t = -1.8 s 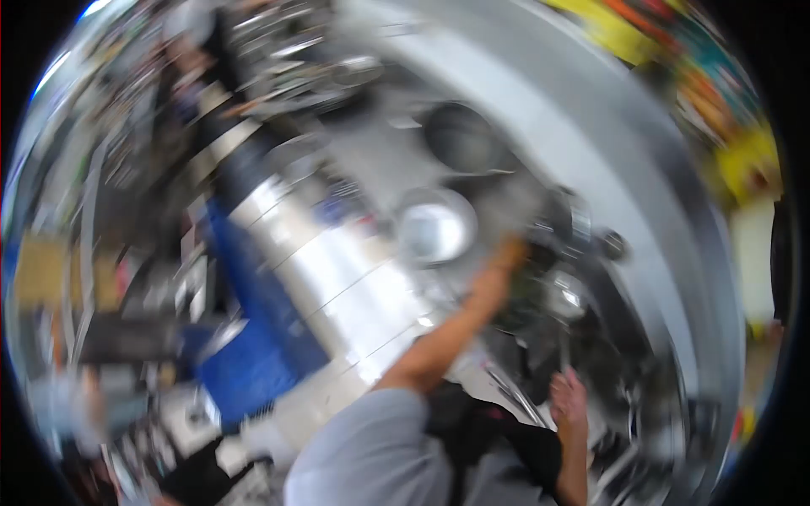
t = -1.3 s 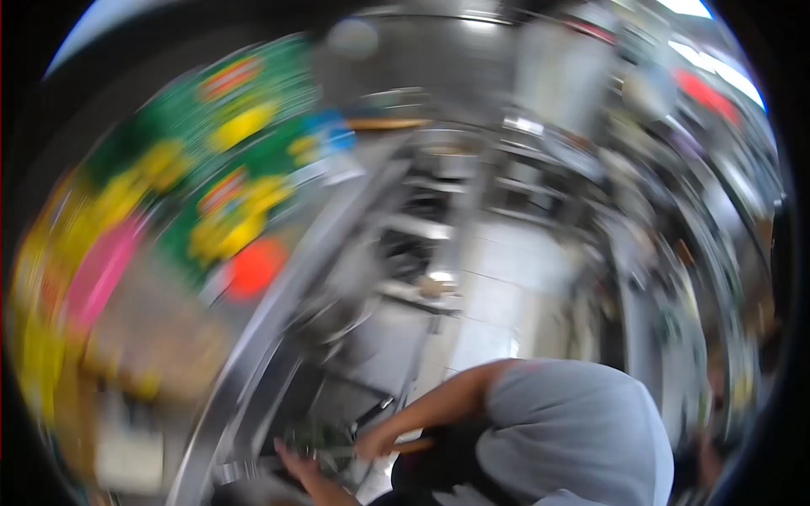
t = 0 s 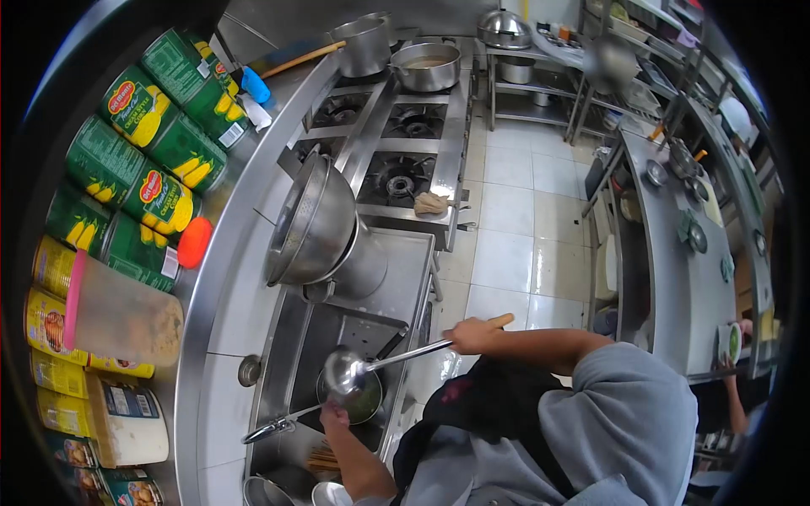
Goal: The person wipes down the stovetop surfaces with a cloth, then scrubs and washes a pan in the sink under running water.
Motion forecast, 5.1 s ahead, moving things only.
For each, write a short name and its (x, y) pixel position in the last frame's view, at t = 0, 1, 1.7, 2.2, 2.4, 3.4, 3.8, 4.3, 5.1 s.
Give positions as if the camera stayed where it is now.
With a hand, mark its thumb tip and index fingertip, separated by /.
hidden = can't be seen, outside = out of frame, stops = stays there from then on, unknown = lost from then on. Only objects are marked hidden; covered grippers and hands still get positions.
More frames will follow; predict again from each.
black-handled frying pan: (353, 395) (353, 395) (353, 395) (331, 387) (332, 392) (346, 401) (349, 415) (340, 403) (337, 408)
steel ladle with wooden handle: (399, 357) (408, 166) hidden hidden hidden hidden hidden hidden hidden
bamboo wok brush: (324, 458) (324, 458) (335, 435) (340, 430) (342, 427) hidden hidden hidden (333, 393)
left hand: (321, 394)/(327, 393) (372, 396)/(371, 396) (367, 426)/(345, 430) (360, 407)/(360, 408) (358, 413)/(358, 422) (353, 398)/(353, 400) (355, 387)/(356, 388) (352, 387)/(351, 389) (347, 384)/(346, 385)
right hand: (453, 344)/(455, 337) (423, 180)/(422, 174) (283, 411)/(287, 412) (342, 370)/(347, 368) (349, 379)/(354, 377) (358, 363)/(371, 361) (364, 372)/(376, 358) (357, 371)/(370, 354) (355, 373)/(366, 359)

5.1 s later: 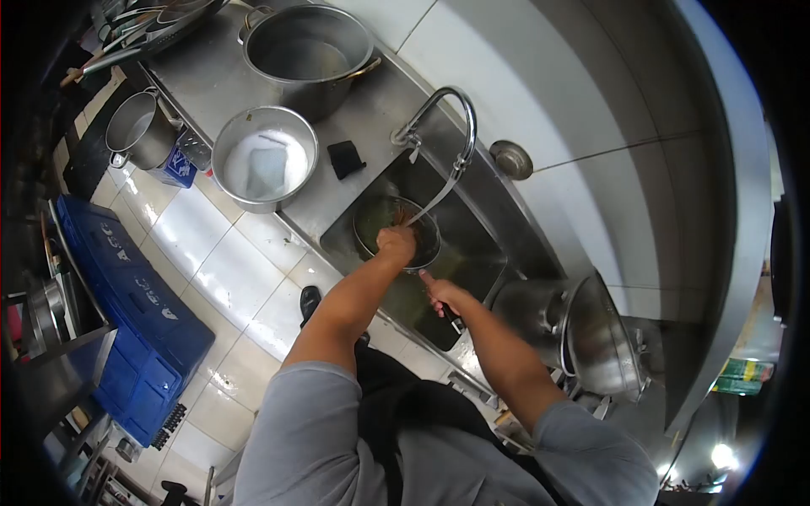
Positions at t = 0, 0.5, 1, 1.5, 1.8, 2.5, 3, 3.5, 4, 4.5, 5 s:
black-handled frying pan: (399, 234) (400, 232) (402, 228) (402, 236) (420, 254) (469, 260) (460, 272) (458, 266) (458, 267) (471, 258) (471, 258)
bamboo wok brush: (401, 220) (390, 221) (378, 221) (409, 232) (366, 168) (334, 159) stops
round metal sink strainer: (510, 159) (510, 159) (510, 159) (510, 159) (510, 159) (509, 170) (455, 249) (458, 242) (447, 238) (463, 234) (452, 241)
left hand: (407, 245)/(403, 240) (391, 264)/(386, 256) (387, 253)/(383, 246) (391, 250)/(394, 222) (353, 216)/(363, 172) (525, 185)/(501, 161) (452, 255)/(455, 231) (467, 260)/(466, 234) (456, 260)/(464, 238) (462, 255)/(480, 233) (453, 249)/(469, 228)
right hand: (420, 270)/(434, 295) (427, 271)/(439, 285) (424, 269)/(439, 280) (423, 277)/(430, 287) (429, 323)/(434, 317) (462, 353)/(466, 341) (478, 367)/(481, 358) (477, 363)/(482, 355) (477, 365)/(482, 357) (485, 358)/(488, 348) (482, 357)/(486, 346)

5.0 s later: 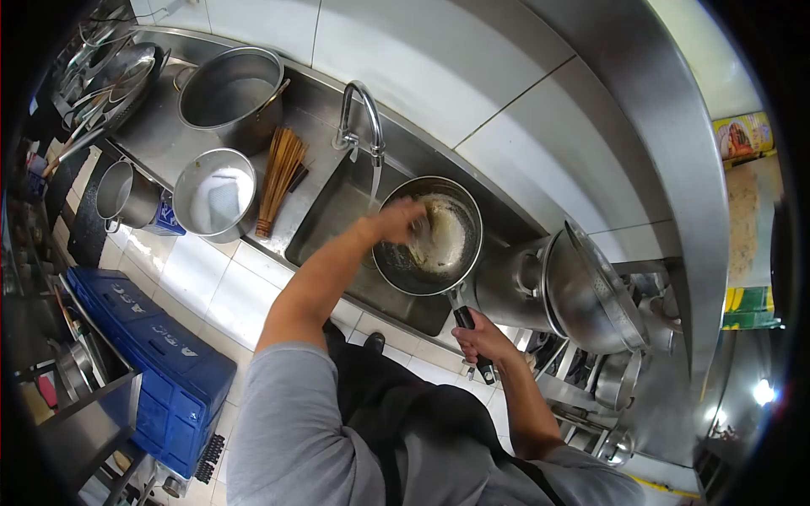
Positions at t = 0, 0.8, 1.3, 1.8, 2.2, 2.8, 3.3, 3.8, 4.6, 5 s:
black-handled frying pan: (428, 237) (422, 237) (421, 238) (420, 235) (408, 246) (402, 246) (403, 243) (426, 232) (416, 230) (412, 230)
round metal sink strainer: (415, 225) (414, 204) (421, 222) (407, 232) (410, 222) (393, 218) (438, 236) (397, 220) (404, 224) (428, 247)
left hand: (412, 232)/(423, 208) (421, 225)/(419, 195) (425, 242)/(428, 217) (420, 229)/(398, 214) (418, 221)/(396, 208) (401, 210)/(373, 212) (440, 229)/(430, 210) (403, 226)/(396, 207) (408, 236)/(409, 212) (427, 255)/(427, 227)
right hand: (453, 333)/(457, 322) (442, 333)/(445, 321) (443, 334)/(450, 326) (436, 331)/(443, 324) (433, 337)/(439, 330) (422, 338)/(427, 328) (430, 335)/(436, 329) (432, 324)/(441, 318) (443, 325)/(445, 314) (437, 322)/(443, 305)

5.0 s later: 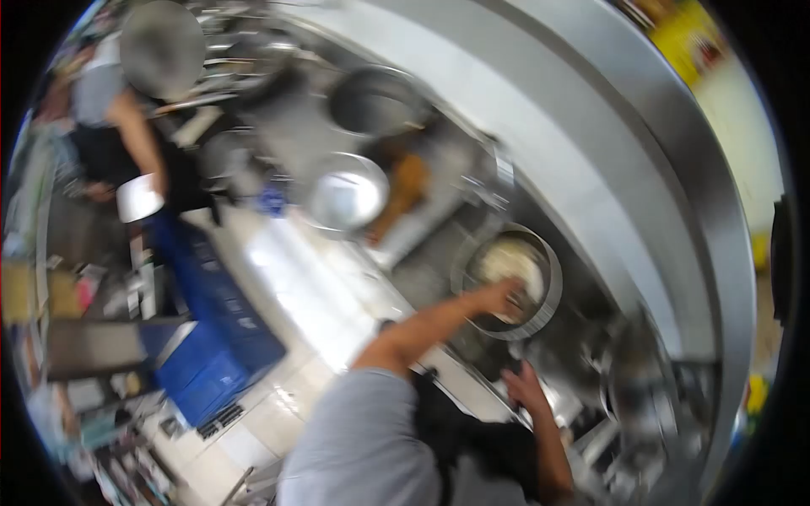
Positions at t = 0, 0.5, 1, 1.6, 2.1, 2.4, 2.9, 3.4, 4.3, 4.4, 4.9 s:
round metal sink strainer: (516, 301) (506, 262) (517, 261) (513, 259) (520, 272) (521, 256) (513, 269) (490, 270) (486, 275) (497, 269) (496, 276)
left hand: (514, 308)/(522, 282) (513, 279)/(509, 251) (511, 275)/(508, 244) (517, 259)/(506, 247) (530, 268)/(521, 257) (527, 253)/(518, 246) (510, 264)/(508, 253) (488, 259)/(478, 259) (495, 263)/(484, 265) (499, 260)/(489, 262) (510, 271)/(501, 268)
right hand: (505, 371)/(514, 358) (507, 376)/(514, 373) (504, 373)/(510, 365) (498, 374)/(505, 368) (505, 371)/(512, 366) (500, 378)/(507, 374) (504, 377)/(510, 370) (494, 378)/(500, 370) (495, 380)/(501, 370) (490, 380)/(497, 369) (498, 380)/(503, 370)

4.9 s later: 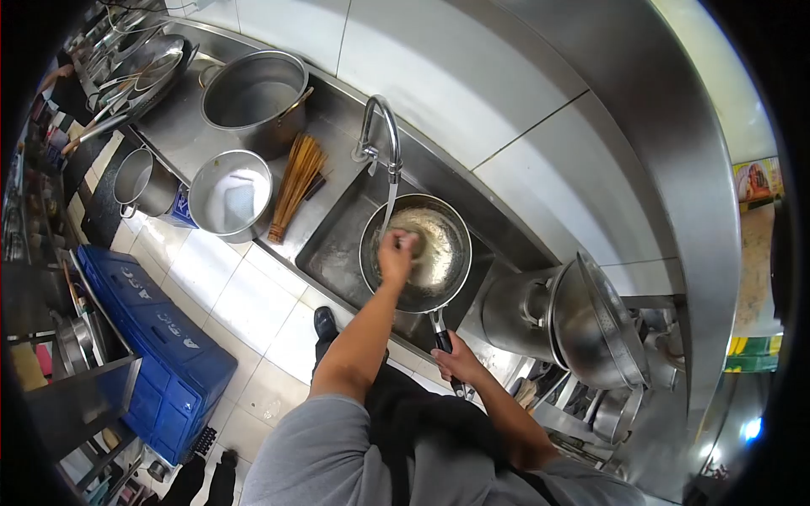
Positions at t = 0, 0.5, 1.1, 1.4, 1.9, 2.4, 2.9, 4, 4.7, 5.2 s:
black-handled frying pan: (416, 253) (409, 253) (415, 248) (415, 244) (370, 257) (434, 260) (390, 256) (409, 266) (368, 243) (368, 243)
bamboo wok brush: (296, 185) (296, 185) (296, 185) (296, 185) (296, 185) (304, 173) (380, 260) (344, 279) (296, 201) (294, 205)
round metal sink strainer: (409, 242) (434, 251) (407, 221) (431, 267) (461, 149) stops
black scouring pad: (314, 186) (314, 186) (314, 186) (314, 186) (314, 186) (314, 186) (314, 186) (314, 186) (326, 199) (337, 197)
left hand: (420, 234)/(411, 232) (436, 248)/(430, 238) (411, 237)/(408, 228) (433, 253)/(420, 250) (464, 164)/(445, 141) (301, 202)/(294, 183) (394, 306)/(384, 283) (313, 314)/(320, 282) (275, 253)/(269, 214) (257, 241)/(253, 217)
right hand: (431, 349)/(435, 337) (433, 351)/(437, 339) (433, 344)/(439, 335) (422, 333)/(428, 327) (412, 328)/(412, 328) (435, 339)/(440, 323) (399, 317)/(405, 315) (426, 322)/(432, 324) (316, 174)/(326, 180) (340, 197)/(345, 189)

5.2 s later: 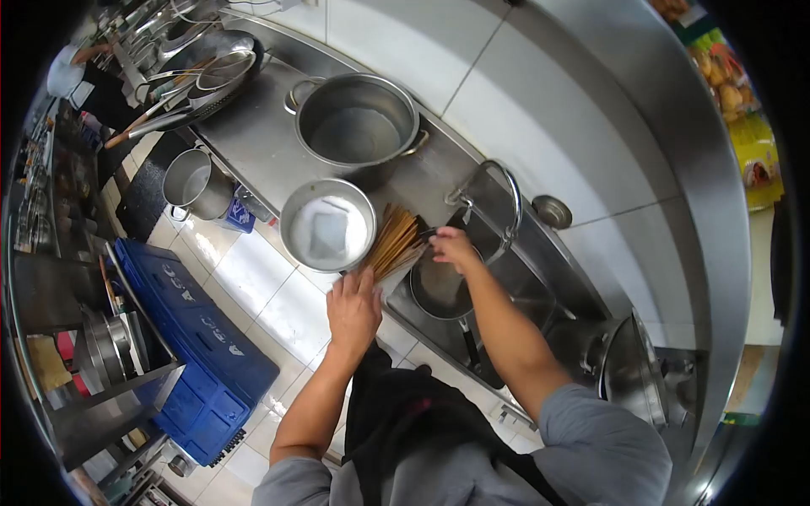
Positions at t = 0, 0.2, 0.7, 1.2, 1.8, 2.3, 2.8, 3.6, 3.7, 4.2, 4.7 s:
black-handled frying pan: (444, 283) (444, 283) (444, 283) (444, 283) (444, 283) (444, 283) (449, 282) (519, 348) (505, 354) (428, 344) (427, 340)
black scouring pad: (427, 235) (478, 246) (494, 291) (492, 308) (481, 306) hidden hidden hidden hidden hidden hidden
soapy grey sponge: (329, 233) (337, 222) (446, 259) (476, 297) (472, 300) (441, 299) (435, 309) (467, 315) (474, 306) (400, 286) (431, 299)
chrome faucet handle: (467, 213) (467, 213) (467, 213) (467, 213) (467, 213) (465, 202) (473, 197) stops
left hand: (365, 284)/(365, 260) (338, 235)/(329, 213) (442, 274)/(437, 241) (486, 300)/(489, 292) (480, 318)/(471, 292) (443, 308)/(436, 293) (438, 320)/(433, 301) (477, 335)/(471, 321) (478, 327)/(479, 312) (419, 313)/(421, 305) (419, 314)/(424, 305)
right hand: (433, 238)/(435, 228) (478, 244)/(482, 237) (504, 286)/(507, 278) (501, 299)/(506, 297) (486, 293)/(479, 293) (475, 202)/(467, 209) (471, 335)/(474, 343) (501, 412)/(506, 405) (489, 418)/(493, 413) (458, 395)/(458, 414) (463, 385)/(472, 405)

